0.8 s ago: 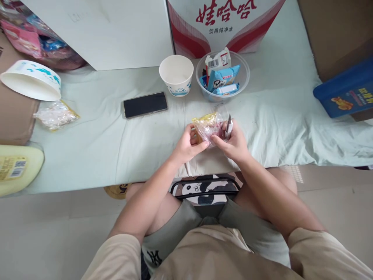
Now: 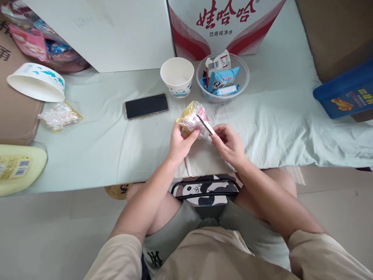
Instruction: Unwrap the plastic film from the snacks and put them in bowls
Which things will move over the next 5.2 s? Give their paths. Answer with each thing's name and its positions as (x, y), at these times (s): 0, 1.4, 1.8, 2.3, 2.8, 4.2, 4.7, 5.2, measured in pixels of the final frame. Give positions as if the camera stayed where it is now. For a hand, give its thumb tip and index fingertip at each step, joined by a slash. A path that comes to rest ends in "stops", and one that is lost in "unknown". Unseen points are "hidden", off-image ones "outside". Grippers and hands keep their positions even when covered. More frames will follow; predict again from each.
yellow and red snack packets: (192, 119) (194, 132) (199, 136) (206, 130) (205, 130) (279, 68) (247, 55) (235, 70)
clear plastic film: (194, 119) (194, 131) (191, 134) (201, 130) (201, 141) (202, 145) stops
white utility knife: (207, 126) (237, 127) stops
left hand: (200, 130)/(190, 123) (192, 138)/(182, 119) (180, 127)/(175, 123) (173, 132)/(175, 122) (178, 137)/(179, 138) (181, 127)/(180, 131) (180, 129)/(180, 133) (181, 132)/(181, 135)
right hand: (209, 135)/(209, 134) (212, 146)/(208, 127) (220, 136)/(212, 131) (232, 130)/(228, 122) (229, 144)/(224, 150) (272, 65)/(252, 69) (234, 54)/(240, 52) (232, 54)/(236, 49)

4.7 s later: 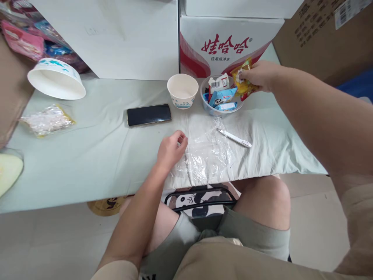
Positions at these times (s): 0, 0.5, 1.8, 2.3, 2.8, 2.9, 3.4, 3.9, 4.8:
yellow and red snack packets: (242, 79) (231, 89) stops
clear plastic film: (204, 152) (204, 152) (207, 157) (192, 156) (187, 152) (187, 151) (195, 147) (195, 141) (200, 144)
left hand: (185, 139)/(184, 143) (185, 141)/(185, 145) (192, 148)/(192, 146) (182, 138)/(179, 138) (158, 123)/(156, 127) (154, 119)/(153, 123) (203, 177)/(203, 176) (188, 164)/(190, 158) (167, 137)/(167, 139)
right hand: (232, 77)/(236, 76) (230, 77)/(233, 73) (237, 105)/(231, 93) (207, 159)/(199, 151) (208, 159)/(200, 151) (208, 159)/(200, 151) (217, 156)/(207, 153) (220, 158)/(215, 160) (236, 134)/(235, 140)

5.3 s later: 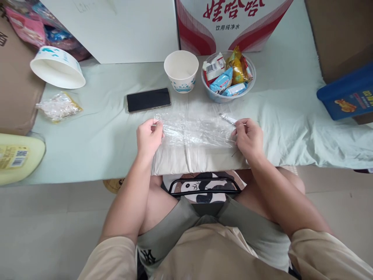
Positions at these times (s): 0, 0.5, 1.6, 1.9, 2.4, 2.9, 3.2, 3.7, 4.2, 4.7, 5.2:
clear plastic film: (197, 131) (195, 130) (194, 148) (200, 149) (198, 152) (203, 164) (209, 147) (204, 129) (203, 130) (201, 134) (200, 152)
left hand: (160, 123)/(162, 127) (162, 124)/(162, 120) (184, 124)/(188, 123) (175, 119)/(179, 116) (171, 119)/(177, 114) (186, 124)/(191, 118) (169, 110)/(168, 102) (190, 119)/(190, 127) (188, 126)/(184, 121) (186, 134)/(191, 132) (186, 129)/(184, 131)
right hand: (236, 121)/(234, 126) (229, 131)/(230, 123) (201, 149)/(195, 138) (210, 140)/(214, 140) (223, 148)/(218, 138) (210, 153)/(203, 154) (212, 138)/(213, 138) (216, 129)/(216, 124) (221, 130)/(225, 111) (218, 136)/(213, 130) (213, 144)/(216, 127)

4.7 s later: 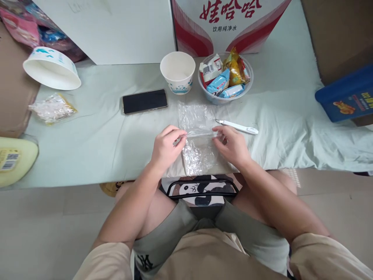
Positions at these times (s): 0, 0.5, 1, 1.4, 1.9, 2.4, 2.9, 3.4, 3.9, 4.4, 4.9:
clear plastic film: (199, 137) (197, 156) (201, 135) (203, 136) (205, 138) (205, 140) (211, 132) (211, 140) (191, 104) (174, 72) (176, 69)
left hand: (183, 136)/(188, 135) (182, 132)/(180, 134) (195, 136)/(191, 131) (192, 137)/(190, 135) (190, 137)/(189, 131) (192, 141)/(188, 136) (211, 149)/(206, 127) (201, 135)/(204, 127) (187, 127)/(189, 132) (186, 130)/(189, 139) (190, 126)/(192, 133)
right hand: (215, 139)/(211, 132) (210, 147)/(213, 130) (211, 139)/(213, 137) (217, 138)/(213, 130) (218, 139)/(213, 129) (212, 141)/(216, 128) (214, 146)/(211, 147) (210, 143)/(218, 144) (174, 69)/(173, 67) (171, 63)/(174, 70) (230, 105)/(229, 101)

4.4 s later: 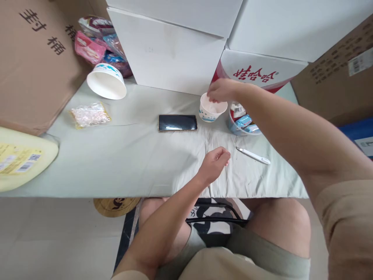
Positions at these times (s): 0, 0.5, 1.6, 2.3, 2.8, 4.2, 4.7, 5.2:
yellow and red snack packets: (258, 111) (258, 111) (288, 117) (303, 94) hidden hidden hidden hidden
clear plastic bowl of snacks: (244, 120) (245, 117) (271, 120) (292, 103) hidden hidden hidden hidden
pink plastic bowl: (106, 58) (106, 58) (106, 58) (106, 58) (106, 58) (106, 58) (108, 62) (94, 87)
pile of film-wrapped snacks: (98, 42) (98, 42) (98, 42) (98, 42) (98, 42) (98, 42) (102, 50) (88, 72)
left hand: (230, 154)/(229, 161) (230, 151)/(227, 156) (225, 143)/(220, 147) (220, 144)/(216, 152) (220, 146)/(218, 153) (218, 171)/(226, 156) unknown
right hand: (214, 99)/(213, 104) (254, 137)/(252, 133) (276, 129)/(268, 131) (277, 114)/(278, 114) (267, 121)/(267, 116) (65, 90)/(71, 93) (116, 79)/(112, 75) (100, 96)/(103, 99)

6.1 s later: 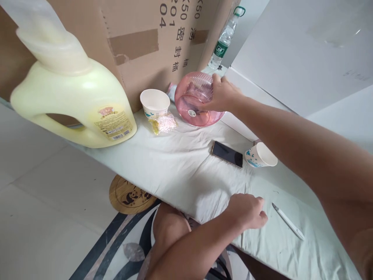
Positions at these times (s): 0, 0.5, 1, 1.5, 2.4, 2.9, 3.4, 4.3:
pink plastic bowl: (199, 100) (203, 105) (346, 122) (355, 209) (301, 178) stops
pile of film-wrapped snacks: (197, 97) (200, 113) (196, 112) stops
small dark film-wrapped snack: hidden hidden (214, 126) (214, 126) (214, 126) (214, 129) (230, 148) (262, 184)
left hand: (263, 215)/(259, 210) (262, 216)/(258, 211) (261, 215)/(258, 210) (261, 209)/(261, 211) (263, 208)/(259, 212) (262, 211)/(259, 208) (260, 206)/(259, 212) (256, 185)/(255, 177)
right hand: (197, 107)/(207, 83) (215, 97)/(217, 100) outside/(342, 138) (328, 207)/(332, 208) (246, 158)/(242, 151) (212, 133)/(214, 125) unknown

